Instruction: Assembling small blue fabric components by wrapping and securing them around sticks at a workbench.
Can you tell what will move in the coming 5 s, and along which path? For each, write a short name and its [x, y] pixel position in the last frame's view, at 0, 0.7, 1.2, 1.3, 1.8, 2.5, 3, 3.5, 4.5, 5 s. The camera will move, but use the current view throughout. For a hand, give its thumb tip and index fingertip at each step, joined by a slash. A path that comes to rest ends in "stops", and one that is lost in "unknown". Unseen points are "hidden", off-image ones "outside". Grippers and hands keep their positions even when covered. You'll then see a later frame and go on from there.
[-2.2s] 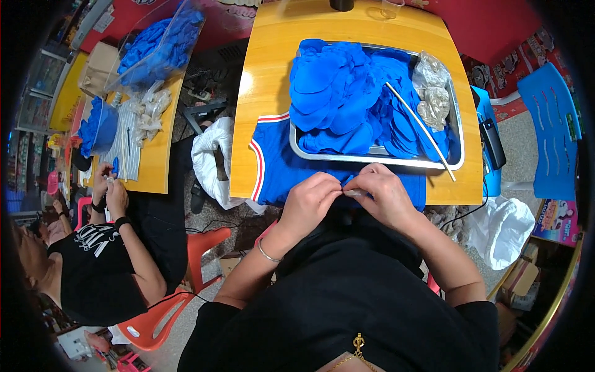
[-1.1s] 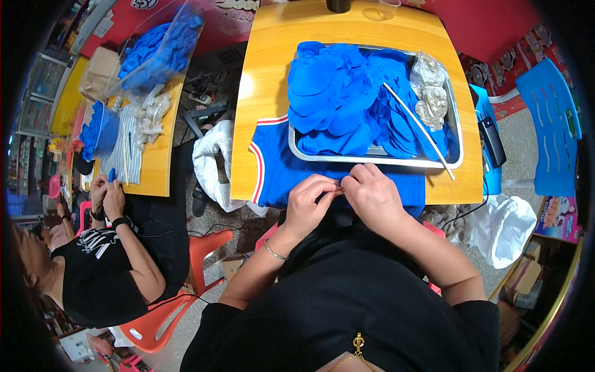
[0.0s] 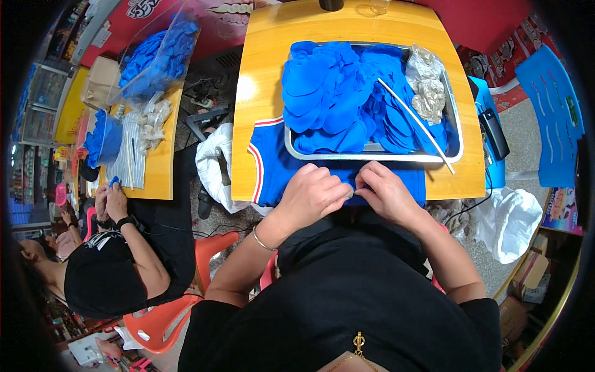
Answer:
bunch of blue fabric petals: hidden hidden hidden hidden hidden [347, 183] [347, 192] [342, 193] stops
small crumpled piece of clear plastic: [351, 195] hidden hidden hidden hidden hidden [339, 189] [344, 185] [342, 185] [335, 188]
left hand: [348, 197]/[345, 191] [344, 196]/[336, 192] [337, 195]/[336, 191] [340, 198]/[339, 192] [338, 193]/[333, 193] [340, 180]/[337, 179] [334, 196]/[339, 189] [340, 191]/[337, 184] stops
right hand: [364, 191]/[366, 184] [361, 191]/[365, 185] [360, 191]/[365, 185] [360, 190]/[366, 184] [360, 191]/[367, 185] [360, 183]/[366, 178] [361, 189]/[366, 181] [354, 189]/[353, 180] stops

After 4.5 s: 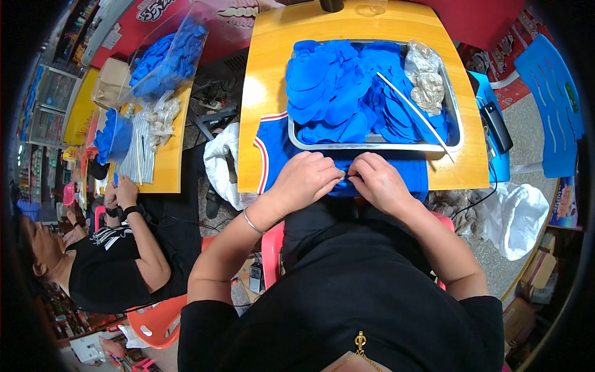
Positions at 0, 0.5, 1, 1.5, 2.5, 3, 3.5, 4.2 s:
bunch of blue fabric petals: [343, 184] [341, 184] [339, 186] [331, 189] [336, 184] [336, 187] [345, 175] [342, 175]
small crumpled piece of clear plastic: [345, 175] [338, 178] [331, 180] [328, 183] hidden hidden hidden hidden
left hand: [339, 180]/[339, 175] [338, 181]/[338, 175] [330, 188]/[335, 175] [325, 185]/[321, 178] [333, 183]/[328, 177] [330, 185]/[326, 180] [340, 182]/[336, 173] [343, 181]/[340, 165]
right hand: [358, 177]/[360, 171] [355, 177]/[357, 172] [356, 182]/[358, 177] [344, 181]/[343, 176] [346, 179]/[352, 177] [352, 191]/[344, 182] [362, 184]/[362, 173] [362, 181]/[348, 173]

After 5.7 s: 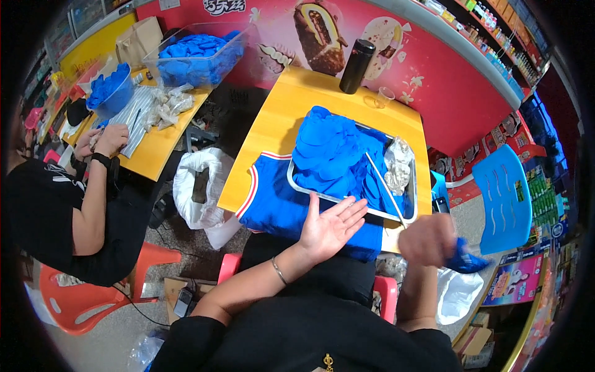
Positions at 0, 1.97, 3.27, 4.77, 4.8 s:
bunch of blue fabric petals: [465, 259] [359, 209] [344, 214] [325, 217] [324, 217]
left hand: [317, 192]/[361, 198] [320, 185]/[353, 185] [343, 216]/[349, 201] [314, 190]/[340, 193] [314, 189]/[339, 192]
right hand: [405, 232]/[397, 226] [397, 203]/[400, 201] [355, 228]/[365, 216] [391, 194]/[391, 182] [393, 194]/[391, 182]

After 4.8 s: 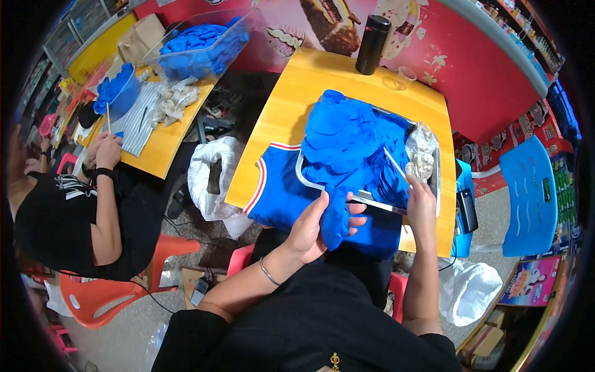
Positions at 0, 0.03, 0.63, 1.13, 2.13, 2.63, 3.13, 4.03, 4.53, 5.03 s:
bunch of blue fabric petals: [335, 219] [334, 219] [325, 211] [326, 207] [320, 212] [320, 213] [323, 209] [314, 212] [329, 220] [332, 220]
long white stick: [407, 179] [408, 180] [379, 221] [361, 228] [358, 224] [355, 227] [356, 228] [358, 231] [357, 248] [359, 246]
left hand: [323, 189]/[352, 191] [322, 188]/[351, 190] [312, 182]/[338, 177] [315, 186]/[329, 168] [313, 187]/[322, 176] [310, 187]/[321, 174] [321, 198]/[324, 175] [303, 188]/[319, 179] [322, 202]/[331, 186] [318, 194]/[333, 185]
right hand: [412, 189]/[412, 176] [414, 190]/[412, 176] [401, 229]/[395, 216] [374, 234]/[369, 221] [368, 228]/[366, 218] [361, 232]/[360, 222] [362, 230]/[358, 222] [369, 238]/[367, 227] [356, 249]/[352, 241] [356, 244]/[351, 232]

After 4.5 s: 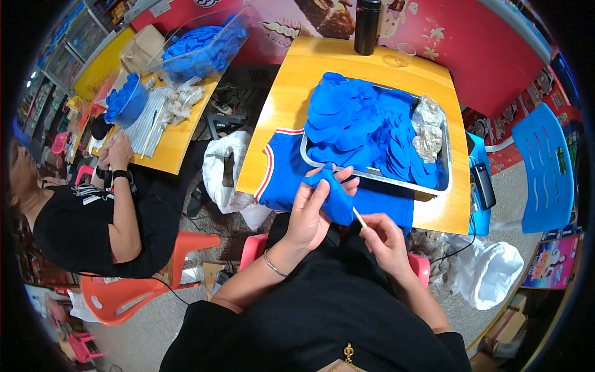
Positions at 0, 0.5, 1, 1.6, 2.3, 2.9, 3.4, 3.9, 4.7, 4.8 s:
bunch of blue fabric petals: [335, 196] [337, 195] [334, 195] [331, 196] [331, 152] [344, 145] [329, 141] [330, 150] [316, 153] [315, 152]
long white stick: [363, 222] [363, 220] [367, 211] [366, 213] [370, 186] [378, 176] [371, 179] [378, 173] [374, 170] [373, 169]
left hand: [325, 178]/[335, 162] [320, 170]/[335, 161] [320, 174]/[325, 162] [324, 182]/[322, 165] [326, 151]/[326, 131] [340, 145]/[342, 126] [327, 120]/[331, 107] [320, 120]/[328, 112] [301, 122]/[314, 111] [300, 121]/[313, 110]
right hand: [366, 227]/[362, 218] [365, 220]/[360, 209] [369, 213]/[367, 203] [371, 217]/[367, 208] [381, 194]/[375, 182] [384, 183]/[379, 173] [377, 185]/[372, 172] [382, 179]/[376, 163] [386, 188]/[370, 160] [386, 188]/[370, 158]

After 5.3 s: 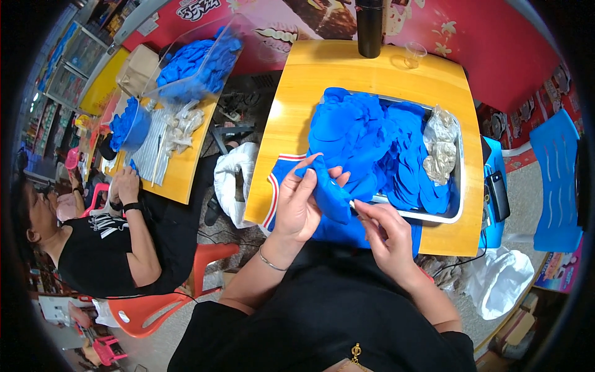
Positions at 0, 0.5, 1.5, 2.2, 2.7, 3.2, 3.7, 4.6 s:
bunch of blue fabric petals: [331, 193] [334, 190] [341, 186] [339, 193] [347, 196] [346, 213] [347, 223] [353, 219]
long white stick: [364, 213] [368, 203] [379, 206] [370, 210] [380, 205] [393, 217] [372, 216] [400, 226]
left hand: [310, 169]/[322, 152] [321, 171]/[328, 151] [329, 163]/[327, 164] [331, 166]/[334, 164] [333, 172]/[341, 167] [330, 193]/[352, 183] [334, 208]/[348, 195] [344, 213]/[351, 208]
right hand: [369, 222]/[360, 202] [375, 212]/[369, 197] [380, 202]/[369, 189] [376, 216]/[370, 199] [387, 210]/[380, 196] [407, 218]/[394, 208] [393, 223]/[379, 213] [390, 230]/[377, 214]

